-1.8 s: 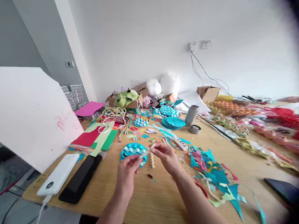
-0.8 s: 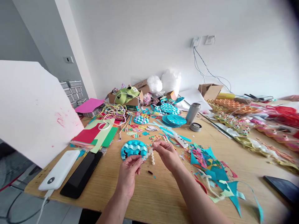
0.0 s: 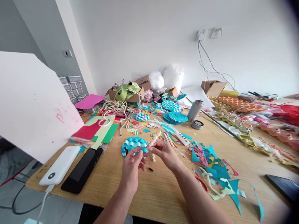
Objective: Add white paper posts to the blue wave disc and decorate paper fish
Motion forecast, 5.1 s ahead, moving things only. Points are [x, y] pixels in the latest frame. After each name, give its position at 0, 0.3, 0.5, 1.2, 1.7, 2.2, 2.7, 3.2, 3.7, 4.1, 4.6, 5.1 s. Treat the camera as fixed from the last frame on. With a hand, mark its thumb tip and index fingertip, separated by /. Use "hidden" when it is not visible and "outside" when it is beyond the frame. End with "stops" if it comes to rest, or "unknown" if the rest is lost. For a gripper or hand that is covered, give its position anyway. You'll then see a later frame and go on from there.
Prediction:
white twisted paper post: [154, 140] [157, 137] [156, 140] [151, 140] [150, 142] [150, 142] [149, 143] stops
left hand: [145, 151]/[142, 149] [123, 139]/[122, 136] [123, 130]/[123, 129] [126, 134]/[126, 132] [127, 134]/[127, 132] [127, 134]/[127, 132] [127, 134]/[127, 133] [127, 134]/[126, 133] [127, 134]/[126, 133] [131, 134]/[131, 133] [147, 139]/[147, 136] [148, 138]/[149, 140]
right hand: [149, 150]/[149, 150] [151, 142]/[153, 146] [149, 144]/[151, 148] [148, 145]/[149, 148] [148, 147]/[149, 150] [149, 147]/[148, 150] [148, 148]/[149, 150] [148, 148]/[148, 149] stops

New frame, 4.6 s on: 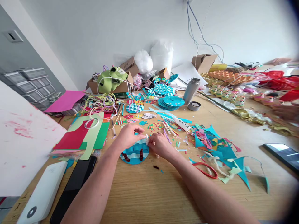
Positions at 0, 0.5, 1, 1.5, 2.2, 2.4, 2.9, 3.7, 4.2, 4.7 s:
left hand: [146, 136]/[146, 133] [146, 135]/[148, 137] [148, 136]/[147, 139] [148, 136]/[145, 139] [146, 134]/[145, 137] [146, 134]/[146, 137] [149, 136]/[146, 137] [146, 134]/[145, 137] [146, 134]/[146, 137] [149, 136]/[150, 141]

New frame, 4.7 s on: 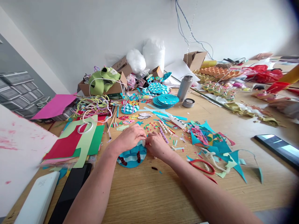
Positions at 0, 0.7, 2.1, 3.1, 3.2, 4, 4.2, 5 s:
left hand: [145, 137]/[146, 142] [145, 138]/[144, 140] [146, 136]/[147, 138] [146, 136]/[148, 138] [146, 137]/[148, 139] [146, 136]/[144, 133] [143, 132]/[142, 131] [133, 123]/[132, 124]
right hand: [146, 145]/[146, 148] [147, 144]/[146, 147] [147, 144]/[146, 145] [148, 144]/[147, 145] [148, 145]/[146, 146] [151, 152]/[156, 151] [152, 152]/[156, 151] [156, 144]/[157, 148]

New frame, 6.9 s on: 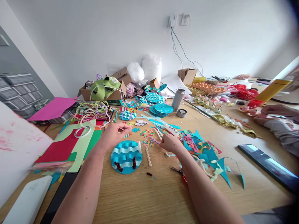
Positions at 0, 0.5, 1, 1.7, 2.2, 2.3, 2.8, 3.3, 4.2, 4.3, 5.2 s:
purple twisted paper post: [156, 141] [142, 131] [129, 123] [118, 124] [118, 124] [118, 124] [118, 120] [118, 124] [128, 127] [129, 129] [130, 134]
left hand: [133, 129]/[132, 131] [139, 133]/[139, 130] [131, 124]/[132, 126] [121, 117]/[122, 118] [120, 117]/[121, 119] [119, 118]/[120, 119] [118, 114]/[121, 117] [122, 118]/[122, 120] [124, 129]/[126, 128] [124, 135]/[126, 133] [119, 141]/[123, 139]
right hand: [162, 144]/[163, 145] [148, 134]/[151, 140] [141, 124]/[143, 130] [126, 132]/[132, 135] [126, 132]/[128, 135] [127, 132]/[128, 135] [124, 130]/[129, 133] [122, 133]/[127, 135] [130, 136]/[133, 136] [130, 138]/[133, 137] [131, 140]/[133, 140]

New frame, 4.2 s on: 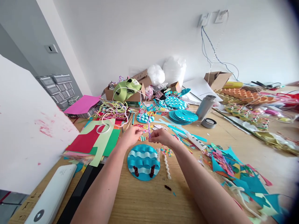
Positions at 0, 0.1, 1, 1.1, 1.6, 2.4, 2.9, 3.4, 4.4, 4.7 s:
purple twisted paper post: [149, 131] [150, 134] [149, 139] stops
left hand: [143, 132]/[145, 132] [142, 138]/[144, 137] [136, 143]/[140, 142] [136, 143]/[140, 142] [135, 143]/[140, 142] [134, 143]/[139, 142] [135, 143]/[139, 142] [135, 143]/[139, 142] [150, 138]/[153, 135] [150, 137]/[153, 135]

